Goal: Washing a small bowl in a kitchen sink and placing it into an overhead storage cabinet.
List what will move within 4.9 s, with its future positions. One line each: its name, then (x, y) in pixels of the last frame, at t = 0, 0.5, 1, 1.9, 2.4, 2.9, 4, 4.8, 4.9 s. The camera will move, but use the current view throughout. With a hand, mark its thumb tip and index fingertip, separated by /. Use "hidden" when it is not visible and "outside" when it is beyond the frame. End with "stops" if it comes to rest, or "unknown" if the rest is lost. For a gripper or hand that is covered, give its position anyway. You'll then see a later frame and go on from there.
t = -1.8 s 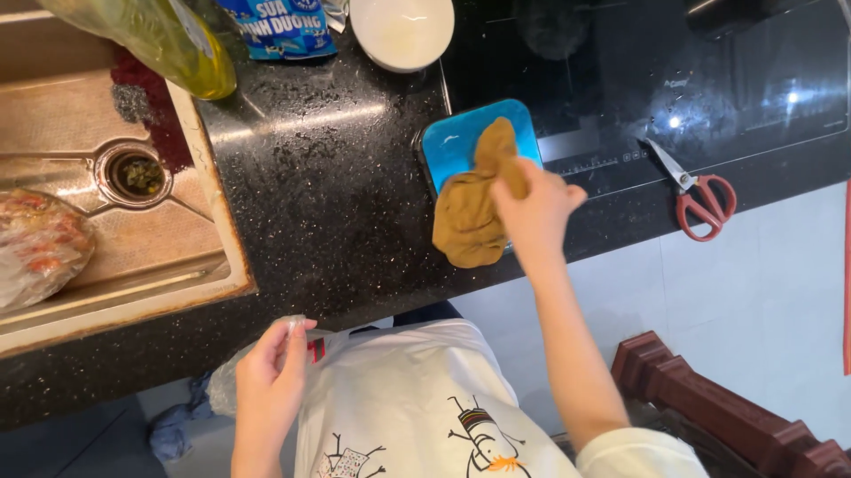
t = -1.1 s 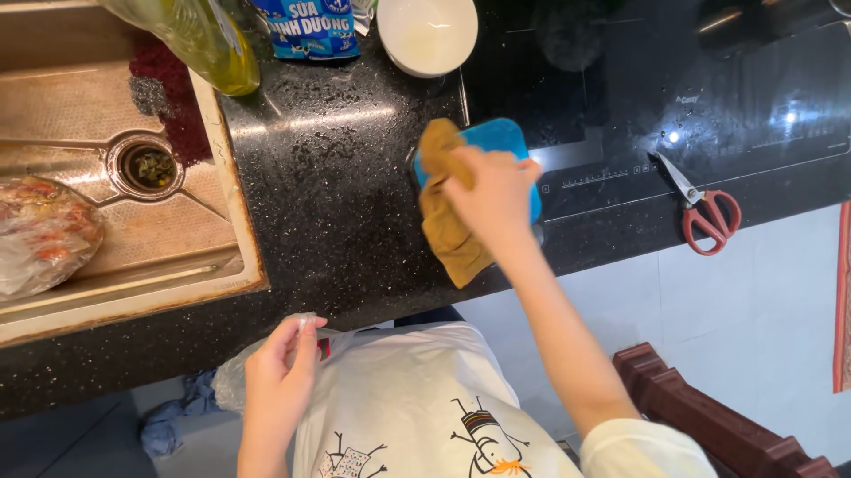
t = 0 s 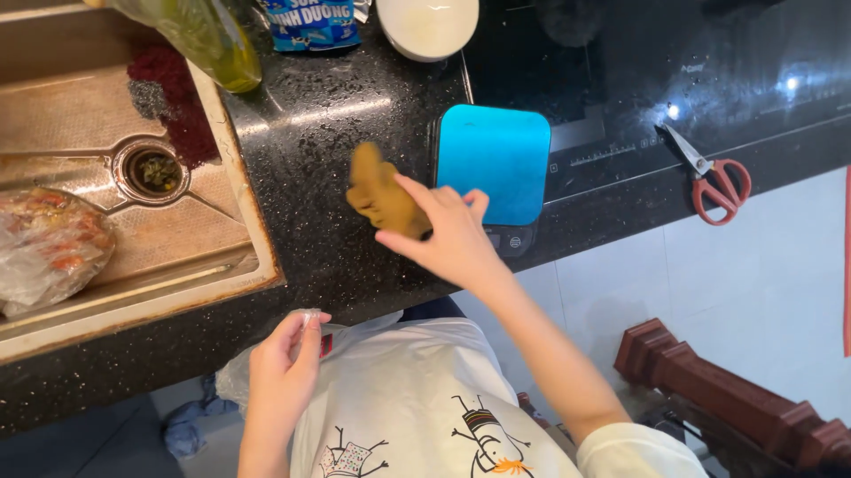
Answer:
mustard yellow cloth: (383, 197) (362, 220) (362, 220) (362, 220) (362, 220) (314, 247) (641, 133) (599, 123) (637, 13)
blue digital kitchen scale: (489, 175) (494, 171) (511, 161) outside outside outside stops
clear plastic bag with red wrapper: (253, 365) (244, 368) (215, 401) outside outside (219, 436) (552, 303) (558, 312) (547, 316)
left hand: (315, 322)/(324, 320) (311, 323)/(320, 322) (262, 389)/(273, 378) outside outside (281, 468)/(295, 460) (550, 333)/(548, 339) (584, 333)/(587, 337) (576, 348)/(580, 350)
right hand: (386, 238)/(408, 187) (527, 201)/(535, 206) (561, 191)/(566, 183) (136, 355)/(153, 353) (132, 363)/(181, 351) (305, 287)/(306, 260) (627, 151)/(641, 136) (571, 163)/(569, 139) (605, 28)/(615, 14)

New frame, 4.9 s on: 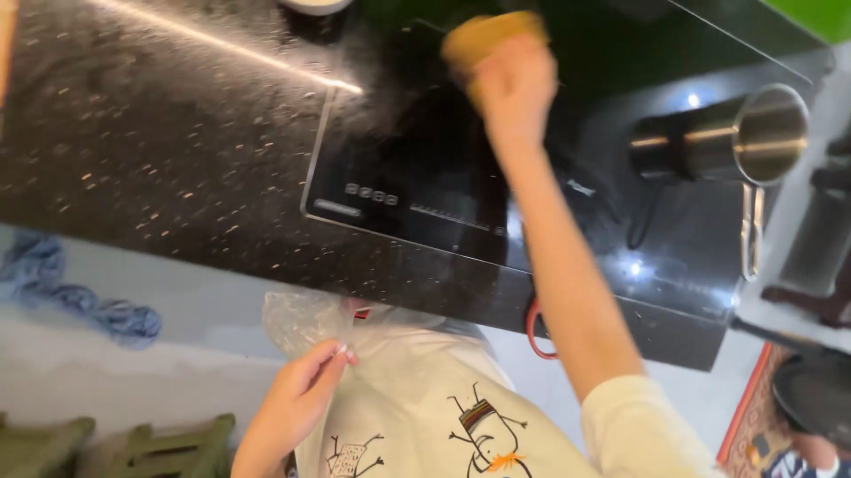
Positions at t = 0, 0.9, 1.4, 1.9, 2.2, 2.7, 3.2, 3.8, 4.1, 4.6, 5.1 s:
mustard yellow cloth: (489, 46) outside outside outside outside (182, 64) (208, 118) (65, 167) outside outside outside
clear plastic bag with red wrapper: (335, 321) outside outside outside outside outside outside outside outside outside outside
left hand: (343, 364)/(352, 370) (119, 336)/(135, 342) (73, 299)/(95, 305) outside outside outside outside outside outside outside outside
right hand: (486, 65)/(495, 55) (140, 130)/(143, 86) (322, 34)/(342, 46) (9, 276)/outside (82, 152)/(65, 82) (186, 101)/(171, 76) (211, 155)/(196, 136) (63, 217)/(6, 180) outside (167, 270)/(173, 218) (296, 304)/(312, 240)

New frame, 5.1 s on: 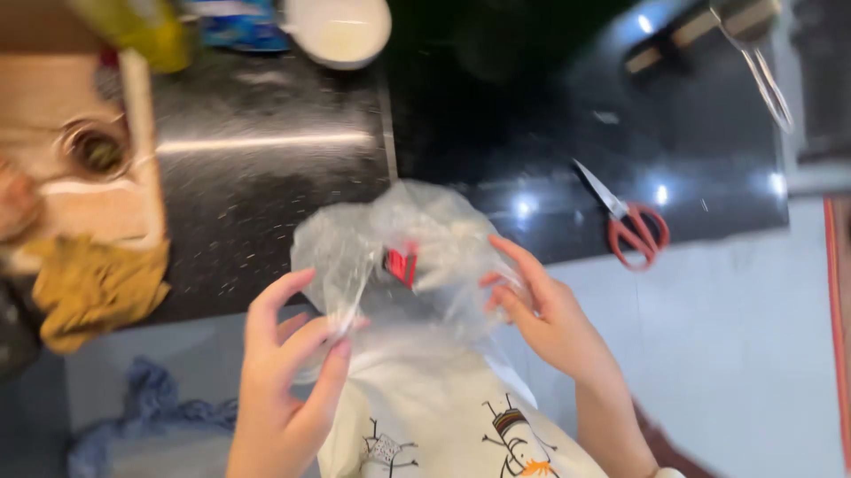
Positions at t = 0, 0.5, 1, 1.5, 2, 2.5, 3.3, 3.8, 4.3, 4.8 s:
clear plastic bag with red wrapper: (399, 263) (789, 382) outside outside outside hidden hidden hidden hidden hidden
small white bowl: (338, 27) (338, 27) (338, 27) (338, 27) (338, 27) (338, 27) (338, 27) (307, 71) (164, 234) outside
left hand: (341, 348)/(354, 322) (593, 378)/(633, 297) outside outside outside/(599, 462) (467, 361)/(473, 342) (193, 363)/(195, 341) (124, 385)/(126, 362) outside outside
right hand: (501, 295)/(491, 246) (675, 468)/(708, 445) outside outside outside (560, 403)/(573, 379) (305, 106)/(321, 89) (320, 106)/(313, 83) (148, 282)/(153, 249) outside

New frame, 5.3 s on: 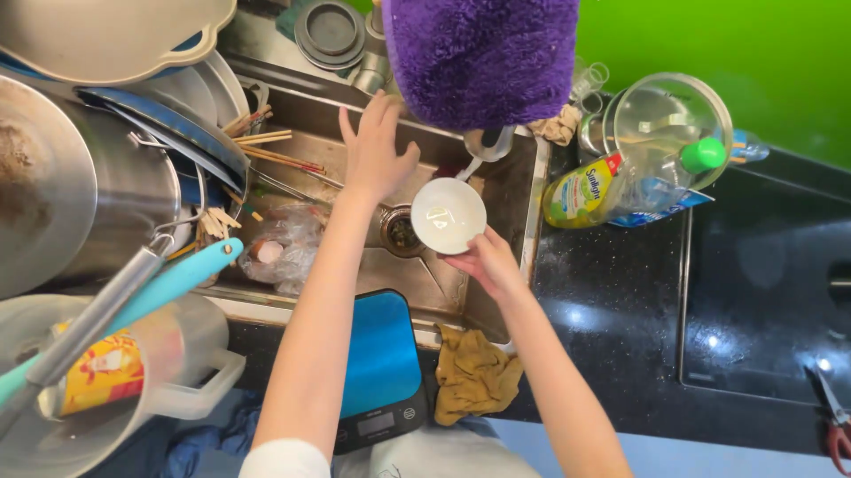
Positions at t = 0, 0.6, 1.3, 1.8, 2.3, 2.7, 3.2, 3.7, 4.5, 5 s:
small white bowl: (448, 215) (441, 211) (451, 212) (443, 203) (450, 200) (435, 208) (430, 200) (428, 197) (441, 197) (459, 214)
left hand: (413, 148)/(403, 106) (390, 179)/(390, 164) (421, 192)/(427, 189) (420, 202)/(425, 192) (435, 168)/(441, 179) (427, 176)/(436, 187) (406, 167)/(431, 177) (402, 168)/(425, 172) (454, 210)/(444, 225) (437, 83)/(447, 79)
right hand: (471, 243)/(462, 220) (466, 225)/(459, 207) (470, 224)/(472, 200) (462, 229)/(470, 193) (456, 197)/(459, 177) (441, 207)/(436, 223) (427, 212)/(414, 216) (450, 196)/(451, 187) (461, 208)/(463, 180) (480, 232)/(468, 196)

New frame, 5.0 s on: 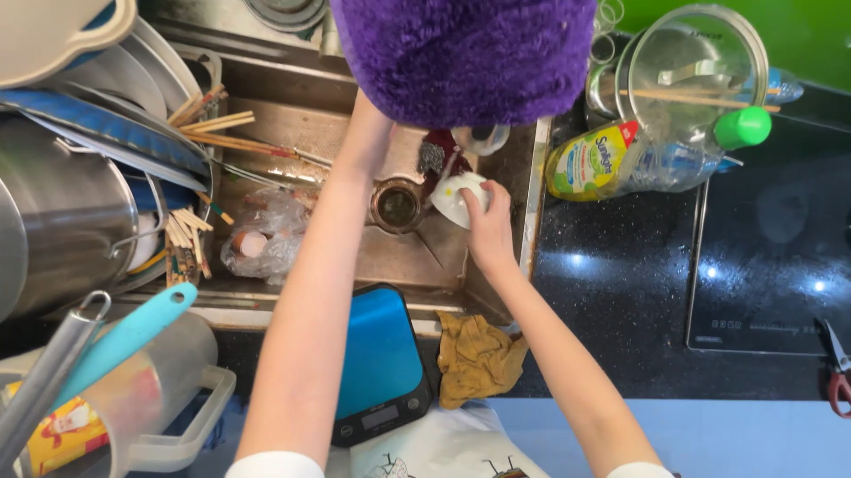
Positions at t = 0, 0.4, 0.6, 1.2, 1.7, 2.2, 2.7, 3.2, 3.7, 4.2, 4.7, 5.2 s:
small white bowl: (459, 199) (433, 245) (440, 244) stops
dark red scrubbing pad: hidden (446, 173) (446, 173) (442, 174) (449, 179) (563, 199) (592, 195) (545, 195) (462, 219) (454, 231) stops
yellow dish soap bottle with green cap: (646, 157) (646, 157) (646, 157) (646, 157) (646, 157) (620, 169) (609, 156) (581, 156) (553, 225) (568, 264) (584, 277) (584, 281)
left hand: (419, 66)/(432, 56) (414, 220)/(419, 199) (413, 214)/(418, 194) (407, 189)/(403, 162) (428, 149)/(458, 164) (568, 194)/(573, 170) (597, 193)/(602, 162) (542, 189)/(556, 147) (457, 208)/(473, 188) (463, 221)/(475, 204) stops
right hand: (481, 225)/(466, 188) (448, 218)/(437, 208) (435, 214)/(429, 208) (445, 132)/(449, 114) (464, 191)/(474, 175) (732, 146)/(762, 130) (742, 143)/(706, 165) (560, 203)/(614, 120) (549, 266)/(534, 195) (528, 293)/(510, 234) (532, 295)/(519, 241) (535, 298)/(526, 244)

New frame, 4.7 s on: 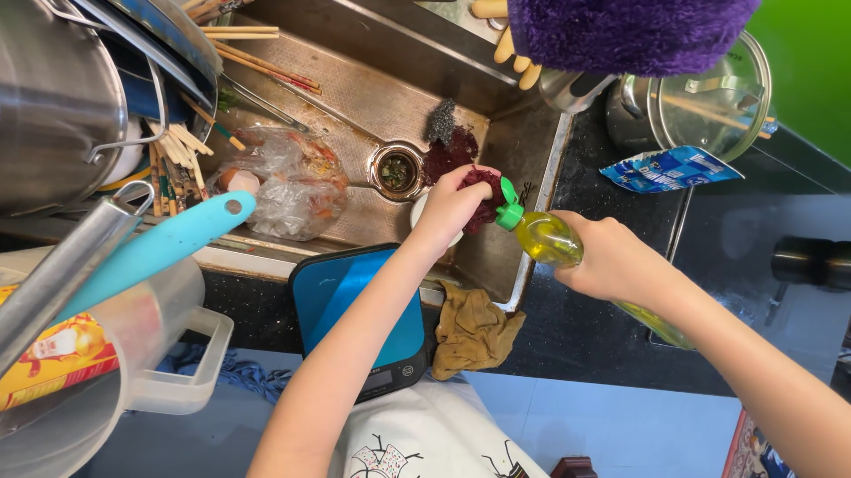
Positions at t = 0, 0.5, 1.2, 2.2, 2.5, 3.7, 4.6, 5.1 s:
small white bowl: (433, 219) (433, 219) (433, 219) (433, 219) (435, 218) (441, 215) (466, 193) (447, 187)
dark red scrubbing pad: (481, 197) (481, 195) (495, 220) (529, 232) (469, 208) (509, 196) (463, 225) (495, 206)
yellow dish soap bottle with green cap: (585, 266) (585, 270) (585, 282) (600, 259) (653, 198) (684, 194) stops
left hand: (489, 188)/(500, 177) (484, 186)/(499, 173) (489, 216)/(516, 215) (527, 233)/(587, 184) (480, 175)/(490, 177) (432, 196)/(432, 185) (445, 159)/(439, 154) (402, 162)/(415, 161)
right hand: (557, 270)/(547, 215) (557, 274)/(551, 220) (574, 295)/(547, 243) (610, 275)/(608, 214) (640, 207)/(699, 169) (537, 183)/(526, 172) (468, 226)/(453, 214) (498, 192)/(499, 186)

